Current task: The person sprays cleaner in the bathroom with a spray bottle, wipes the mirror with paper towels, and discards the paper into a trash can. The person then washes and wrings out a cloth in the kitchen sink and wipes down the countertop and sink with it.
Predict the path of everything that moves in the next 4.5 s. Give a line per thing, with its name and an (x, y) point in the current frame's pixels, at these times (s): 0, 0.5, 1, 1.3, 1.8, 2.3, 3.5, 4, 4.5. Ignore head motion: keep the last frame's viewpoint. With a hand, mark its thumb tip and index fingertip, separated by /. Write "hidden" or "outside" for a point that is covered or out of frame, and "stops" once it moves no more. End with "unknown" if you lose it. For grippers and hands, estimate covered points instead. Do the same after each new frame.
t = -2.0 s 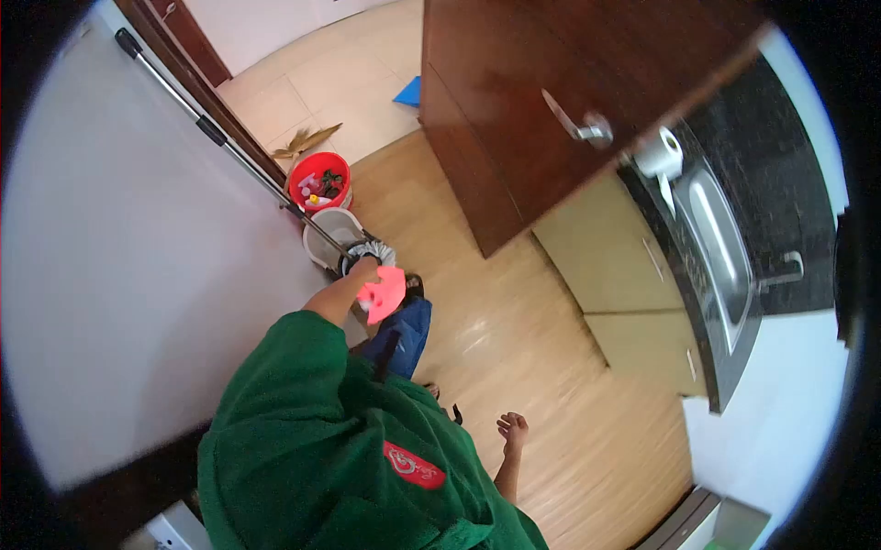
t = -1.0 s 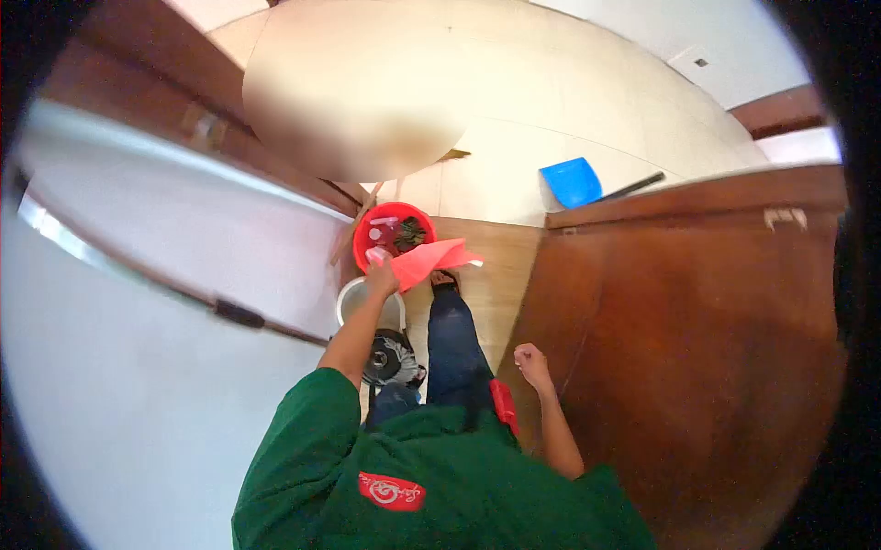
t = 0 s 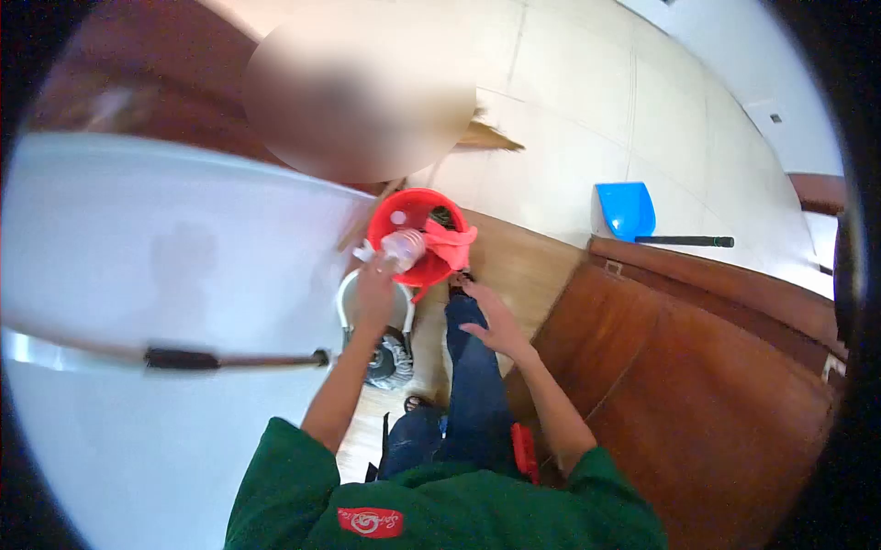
clear spray bottle with yellow stripes: (403, 249) (334, 536) (295, 515) (270, 499) (247, 484) (260, 496) (245, 501) (229, 502) (229, 503)
white trigger spray head with tube: (368, 254) (304, 536) (256, 510) (237, 492) (213, 469) (229, 483) (231, 501) (201, 493) (200, 493)
left hand: (390, 276)/(393, 260) outside outside (221, 537)/(215, 537) (218, 528)/(217, 527) (222, 531)/(220, 529) (314, 527)/(320, 530) (281, 519)/(292, 523) (294, 522)/(302, 524)
right hand: (466, 327)/(470, 289) (320, 530)/(300, 521) (265, 514)/(256, 506) (245, 497)/(238, 487) (223, 475)/(217, 468) (236, 488)/(232, 481) (235, 504)/(229, 497) (209, 495)/(202, 490) (208, 495)/(202, 491)

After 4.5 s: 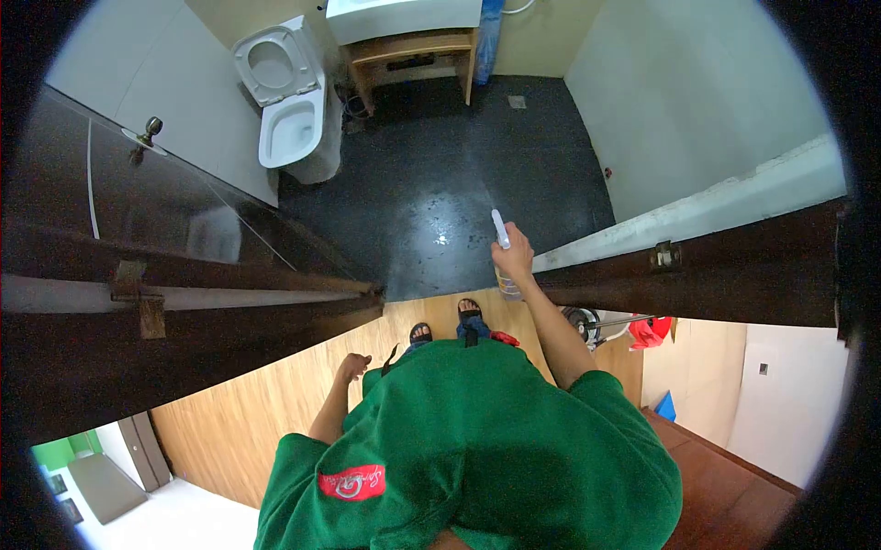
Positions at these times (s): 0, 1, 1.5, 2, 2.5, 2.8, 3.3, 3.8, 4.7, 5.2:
clear spray bottle with yellow stripes: (508, 282) (486, 324) (484, 298) (487, 271) (480, 271) (474, 271) (441, 269) (464, 299) (512, 334) (459, 342)
white trigger spray head with tube: (500, 228) (488, 272) (497, 246) (513, 224) (516, 232) (517, 240) (493, 245) (455, 246) (506, 281) (473, 315)
left hand: (371, 358)/(368, 367) (363, 351)/(361, 362) (367, 356)/(364, 365) (371, 358)/(368, 366) (367, 362)/(364, 370) (364, 363)/(364, 371) (364, 372)/(365, 379) (364, 369)/(365, 376) (356, 371)/(356, 377) (455, 353)/(446, 309)
right hand: (500, 243)/(505, 232) (480, 279)/(492, 275) (489, 251)/(497, 251) (503, 227)/(510, 229) (501, 230)/(512, 234) (506, 237)/(511, 242) (482, 240)/(482, 249) (448, 253)/(454, 253) (494, 293)/(498, 288) (449, 323)/(474, 297)

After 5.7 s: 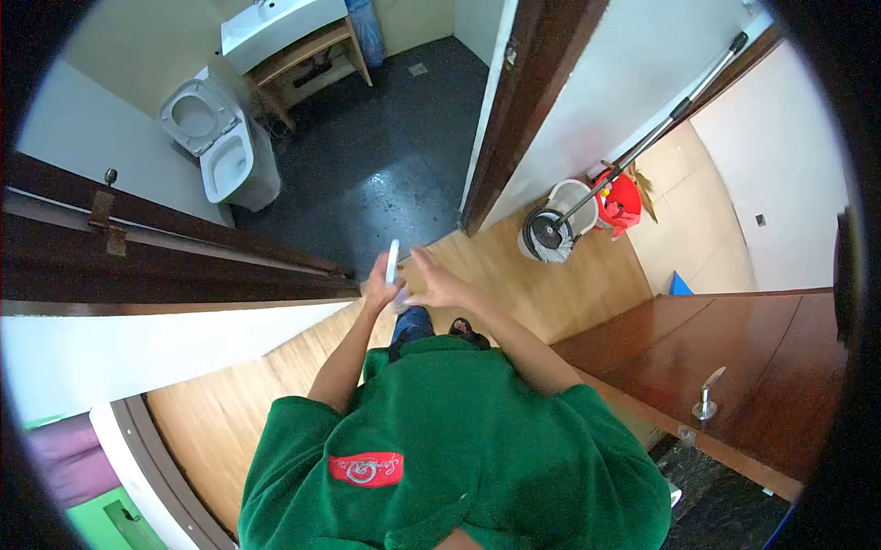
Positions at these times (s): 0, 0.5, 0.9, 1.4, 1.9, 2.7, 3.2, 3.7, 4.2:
clear spray bottle with yellow stripes: (399, 296) (344, 348) (361, 312) (423, 274) (355, 228) (353, 170) (392, 98) outside (384, 93)
white trigger spray head with tube: (392, 261) (346, 301) (348, 263) (358, 201) (289, 178) (216, 164) (222, 151) (218, 172) (217, 196)
left hand: (405, 276)/(396, 252) (352, 308)/(348, 307) (361, 270)/(361, 270) (376, 210)/(384, 240) (305, 175)/(310, 194) (223, 152)/(233, 159) (227, 138)/(243, 143) (216, 160)/(239, 158) (215, 182)/(239, 179)
right hand: (408, 303)/(417, 249) (546, 339)/(555, 333) (529, 336)/(535, 330) (475, 278)/(422, 267) (353, 242)/(373, 190) (341, 179)/(357, 147) (391, 100)/(390, 76) outside (381, 102)/(389, 80)

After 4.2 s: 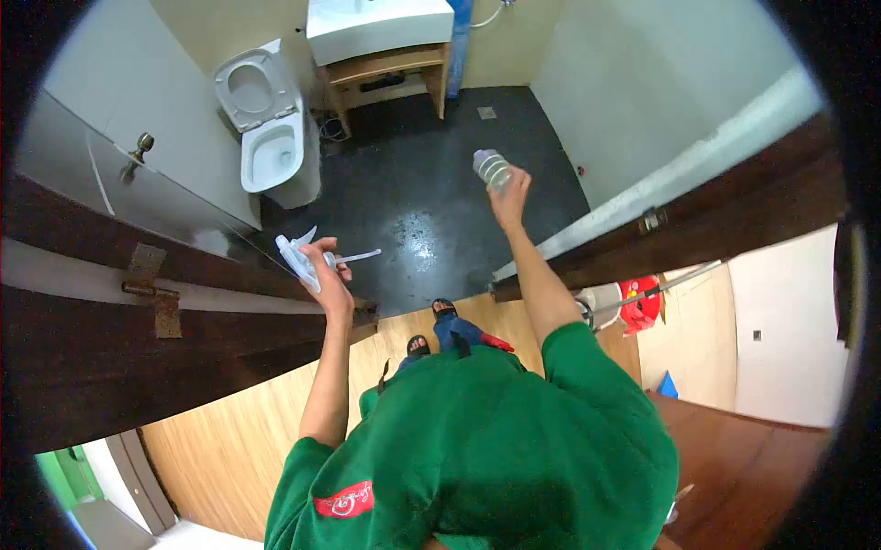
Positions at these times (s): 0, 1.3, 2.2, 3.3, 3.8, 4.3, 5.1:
clear spray bottle with yellow stripes: (493, 169) (661, 393) (720, 333) (664, 301) (649, 295) stops
white trigger spray head with tube: (299, 257) (688, 354) (736, 295) (671, 293) (654, 293) stops
green and yellow striped cloth: hidden hidden (639, 307) (639, 307) (639, 307) (640, 305) (727, 329)
left hand: (304, 246)/(331, 244) (699, 369)/(689, 383) (747, 309)/(739, 320) (678, 300)/(673, 292) (654, 293)/(655, 288) (654, 314)/(652, 310) (714, 322)/(720, 315)
right hand: (494, 186)/(512, 167) (675, 407)/(660, 398) (734, 348)/(725, 332) (665, 341)/(663, 344) (642, 303)/(642, 300) (641, 305)/(638, 305) (714, 336)/(717, 337)

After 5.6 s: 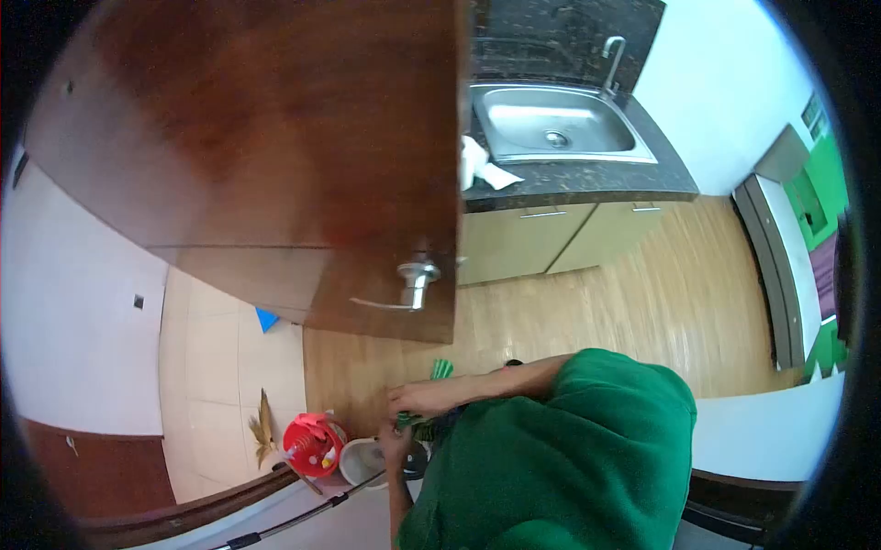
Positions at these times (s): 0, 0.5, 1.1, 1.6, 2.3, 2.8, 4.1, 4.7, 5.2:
green and yellow striped cloth: (427, 399) (632, 274) (659, 179) (612, 162) hidden hidden hidden hidden hidden
white paper towel roll: (471, 162) (471, 162) (465, 145) (543, 213) (629, 499) (647, 535) outside hidden hidden
left hand: (408, 426)/(400, 413) (602, 248)/(605, 239) (488, 146)/(466, 133) (572, 217)/(548, 230) (667, 478)/(637, 488) (690, 525)/(672, 530) outside unknown
right hand: (412, 416)/(394, 416) (625, 289)/(626, 262) (643, 186)/(640, 174) (583, 209)/(529, 184) (681, 426)/(664, 459) outside unknown

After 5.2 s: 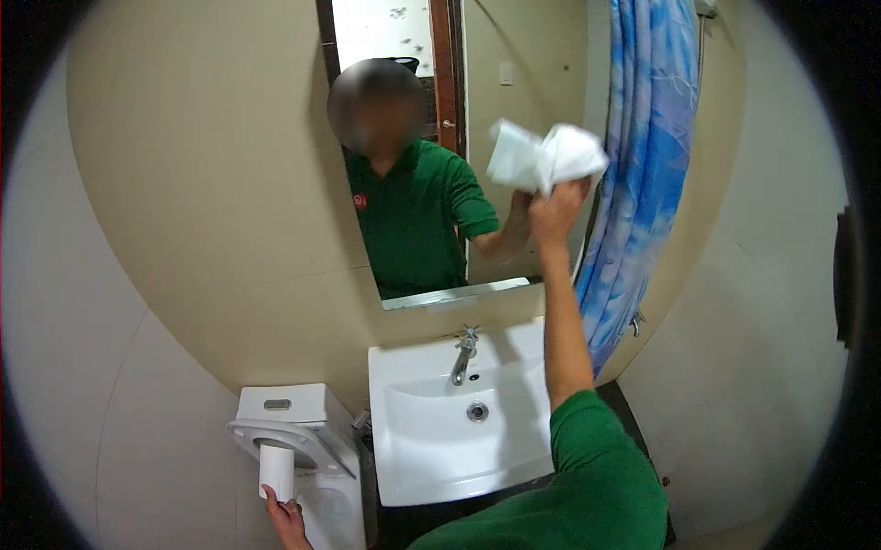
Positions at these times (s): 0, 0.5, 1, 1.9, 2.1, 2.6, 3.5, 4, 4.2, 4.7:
white paper towel roll: (277, 472) (289, 396) (273, 436) (278, 432) (279, 431) (268, 453) (260, 447) (255, 461) (257, 438) (249, 477)
white paper towel sheets: (557, 155) (425, 221) (343, 103) (539, 181) (566, 197) (560, 257) (410, 340) (333, 25) (344, 181) (438, 344)
left hand: (261, 487)/(278, 488) (268, 409)/(283, 414) (254, 445)/(271, 448) unknown
right hand: (542, 182)/(557, 153) (442, 258)/(428, 242) (367, 79)/(364, 65) unknown

